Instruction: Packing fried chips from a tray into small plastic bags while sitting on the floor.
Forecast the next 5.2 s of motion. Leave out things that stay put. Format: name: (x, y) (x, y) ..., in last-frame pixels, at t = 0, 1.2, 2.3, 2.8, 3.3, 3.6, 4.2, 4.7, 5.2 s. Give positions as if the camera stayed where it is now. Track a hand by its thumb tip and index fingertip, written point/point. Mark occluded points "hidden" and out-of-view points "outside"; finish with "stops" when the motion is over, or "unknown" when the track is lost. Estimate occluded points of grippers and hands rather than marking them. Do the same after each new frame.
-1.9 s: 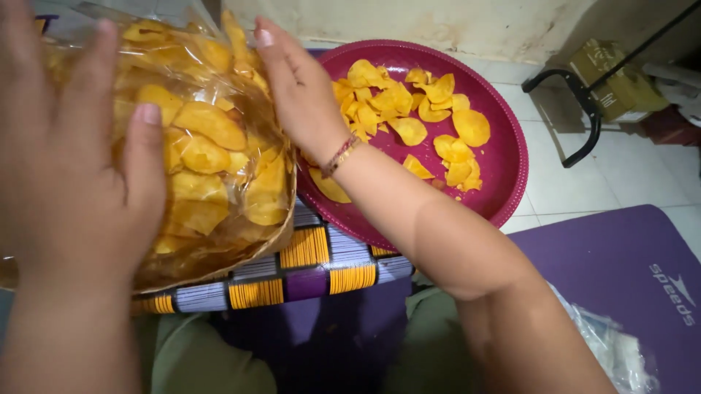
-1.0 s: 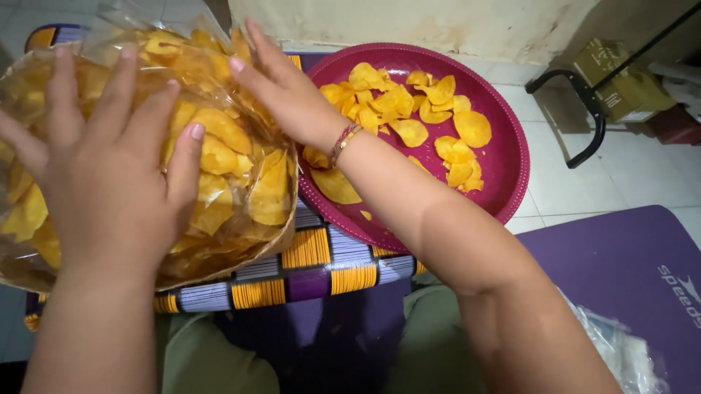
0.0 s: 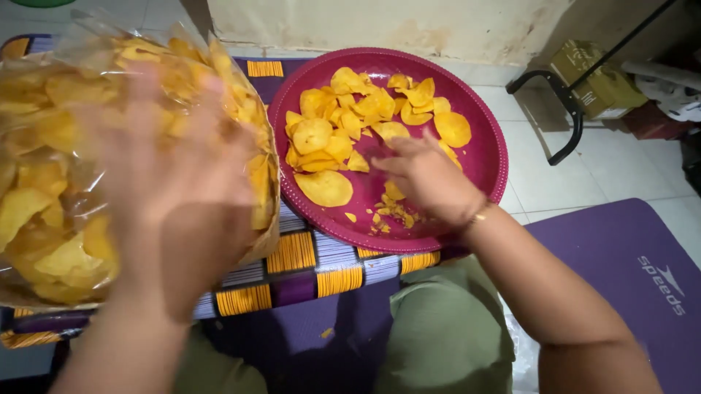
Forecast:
small clear plastic bag: hidden hidden (367, 165) (360, 200) (367, 220) (371, 225) stops
left hand: (250, 151)/(254, 124) (361, 240)/(361, 241) (365, 224)/(332, 137) (333, 194)/(340, 152) (351, 198)/(373, 197) (358, 209)/(368, 212) (360, 218)/(372, 186) (357, 218)/(362, 197) (360, 215)/(365, 182)
right hand: (388, 177)/(373, 162) (473, 381)/(479, 372) (388, 158)/(392, 152) (364, 198)/(359, 163) (377, 201)/(368, 161) (377, 207)/(369, 177) (384, 212)/(365, 184) (381, 220)/(362, 192) (378, 222)/(368, 201)

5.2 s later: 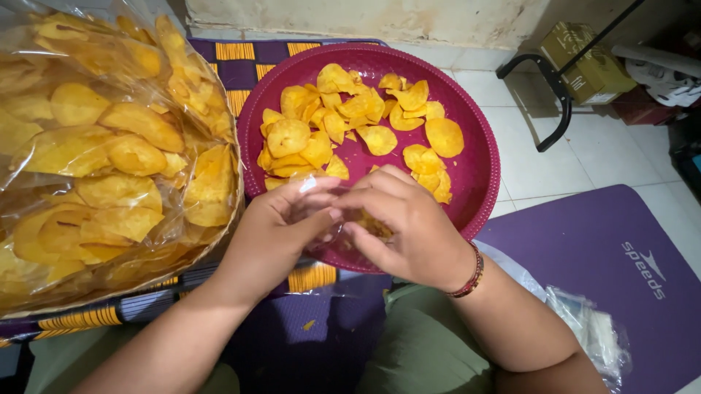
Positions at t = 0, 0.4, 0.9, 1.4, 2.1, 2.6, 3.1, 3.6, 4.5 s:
small clear plastic bag: (340, 235) (338, 232) (330, 237) (338, 228) (343, 219) (341, 214) (340, 211) (330, 155) (321, 159)
folded triangular yellow chip: (378, 139) (378, 139) (378, 139) (378, 140) (378, 141) (389, 117) (347, 204) (342, 180) (325, 195)
oval yellow chip: (422, 159) (422, 159) (422, 159) (422, 159) (422, 159) (422, 159) hidden hidden (420, 177)
left hand: (332, 221)/(339, 183) (329, 212)/(353, 194) (304, 251)/(336, 205) (317, 239)/(325, 198) (321, 240)/(325, 199) (322, 235)/(323, 195) (324, 227)/(323, 185) (334, 225)/(320, 168) (322, 225)/(332, 172)
right hand: (349, 231)/(337, 208) (333, 256)/(342, 241) (346, 242)/(363, 239) (355, 167)/(336, 168) (381, 143)/(394, 131) (413, 102)/(407, 86) (367, 181)/(362, 184) (380, 158)/(379, 149) (434, 184)/(414, 156)

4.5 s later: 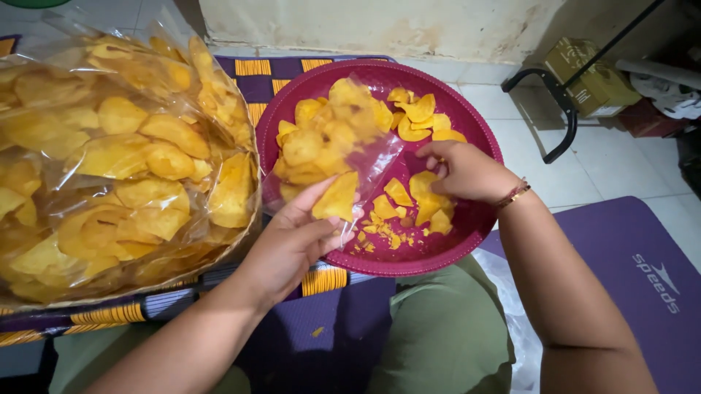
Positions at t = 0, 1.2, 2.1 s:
small clear plastic bag: (334, 164) (334, 177) (337, 178)
oval yellow chip: (427, 182) (365, 148) (312, 192)
left hand: (336, 226)/(344, 177) (346, 234)/(348, 184) (336, 211)/(340, 193)
right hand: (440, 189)/(420, 162) (397, 136)/(402, 115) (448, 110)/(433, 95)

